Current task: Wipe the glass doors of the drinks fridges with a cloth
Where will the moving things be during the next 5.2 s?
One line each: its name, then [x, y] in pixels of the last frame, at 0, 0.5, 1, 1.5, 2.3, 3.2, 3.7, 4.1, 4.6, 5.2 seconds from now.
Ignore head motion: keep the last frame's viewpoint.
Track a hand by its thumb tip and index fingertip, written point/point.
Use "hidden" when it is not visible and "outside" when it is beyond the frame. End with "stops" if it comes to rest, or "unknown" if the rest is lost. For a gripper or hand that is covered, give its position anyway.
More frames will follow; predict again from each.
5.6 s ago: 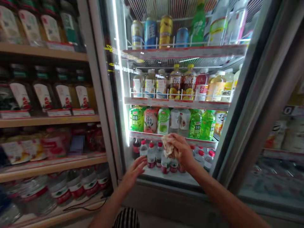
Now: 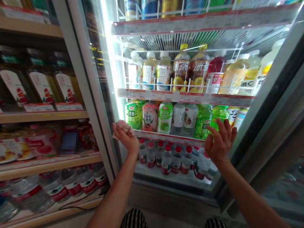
crumpled pale cloth: [122, 129] [132, 128] [173, 136] [245, 140] [222, 146] [228, 148] [184, 143] [175, 147] [193, 150] [199, 128]
left hand: [133, 131]/[120, 123] [138, 133]/[127, 124] [169, 144]/[162, 129] [162, 150]/[156, 132] [148, 154]/[145, 142] [156, 163]/[153, 146] [155, 157]/[153, 141] [155, 158]/[154, 142] [160, 158]/[156, 141] [159, 156]/[156, 140]
right hand: [209, 135]/[206, 127] [210, 135]/[206, 127] [173, 152]/[165, 142] [223, 149]/[228, 137] [206, 155]/[207, 143] [207, 159]/[210, 147] [183, 155]/[178, 144] [177, 157]/[170, 148] [192, 160]/[184, 152] [187, 142]/[185, 129]

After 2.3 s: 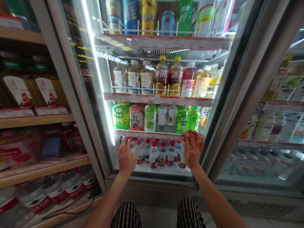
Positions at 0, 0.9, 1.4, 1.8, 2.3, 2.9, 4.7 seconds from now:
crumpled pale cloth: [191, 137] [195, 138] [164, 138] [158, 141] [172, 143] [174, 124] [138, 126]
left hand: [135, 150]/[132, 139] [142, 157]/[139, 143] [141, 151]/[138, 138] [141, 152]/[140, 139] [146, 153]/[142, 138] [143, 150]/[141, 137] [140, 129]/[139, 120]
right hand: [181, 145]/[181, 135] [182, 148]/[183, 138] [164, 147]/[159, 139] [159, 150]/[153, 143] [171, 150]/[165, 145] [166, 136]/[164, 126] unknown

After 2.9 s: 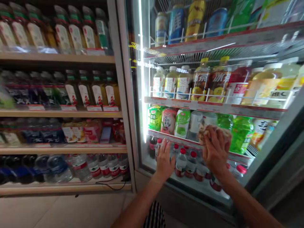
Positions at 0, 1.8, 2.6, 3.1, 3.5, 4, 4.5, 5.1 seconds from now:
crumpled pale cloth: [214, 135] [172, 130] [177, 136] [166, 125] [171, 123] [143, 114] [147, 112] [207, 137]
left hand: [174, 155]/[173, 141] [173, 133]/[174, 124] [172, 138]/[174, 129] [168, 128]/[166, 118] [173, 127]/[173, 117] [156, 116]/[150, 108] [157, 113]/[149, 105] [210, 138]/[207, 128]

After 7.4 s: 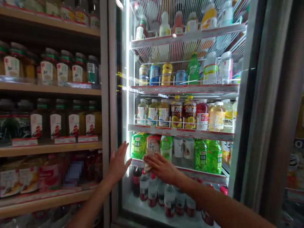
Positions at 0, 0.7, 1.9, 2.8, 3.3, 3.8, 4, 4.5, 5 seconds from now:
crumpled pale cloth: [150, 162] [135, 146] [181, 163] [219, 190] [201, 174] [191, 143] [183, 138] [173, 158] [156, 178]
left hand: [129, 157]/[128, 144] [118, 167]/[119, 152] [157, 180]/[159, 164] [178, 184]/[181, 169] [170, 176]/[170, 162] [166, 175]/[167, 161] [165, 175]/[167, 161] [155, 170]/[155, 156] [141, 175]/[141, 161]
right hand: [152, 163]/[148, 159] [136, 159]/[130, 154] [183, 177]/[178, 174] [224, 194]/[215, 187] [206, 181]/[200, 177] [191, 153]/[188, 149] [182, 149]/[176, 142] [178, 170]/[171, 163] [159, 179]/[153, 174]

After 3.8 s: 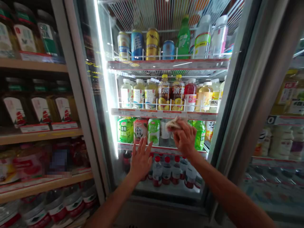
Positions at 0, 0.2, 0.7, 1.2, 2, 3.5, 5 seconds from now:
crumpled pale cloth: [175, 125] [167, 120] [158, 140] [141, 159] [112, 154] [176, 159] [176, 124]
left hand: [150, 156]/[152, 143] [150, 156]/[152, 143] [140, 152]/[140, 139] [126, 158]/[126, 145] [102, 166]/[101, 152] [158, 160]/[160, 147] [146, 136]/[143, 122]
right hand: [174, 134]/[171, 131] [166, 131]/[159, 124] [162, 150]/[155, 144] [144, 160]/[138, 156] [111, 155]/[105, 151] [182, 160]/[174, 154] [179, 129]/[178, 118]

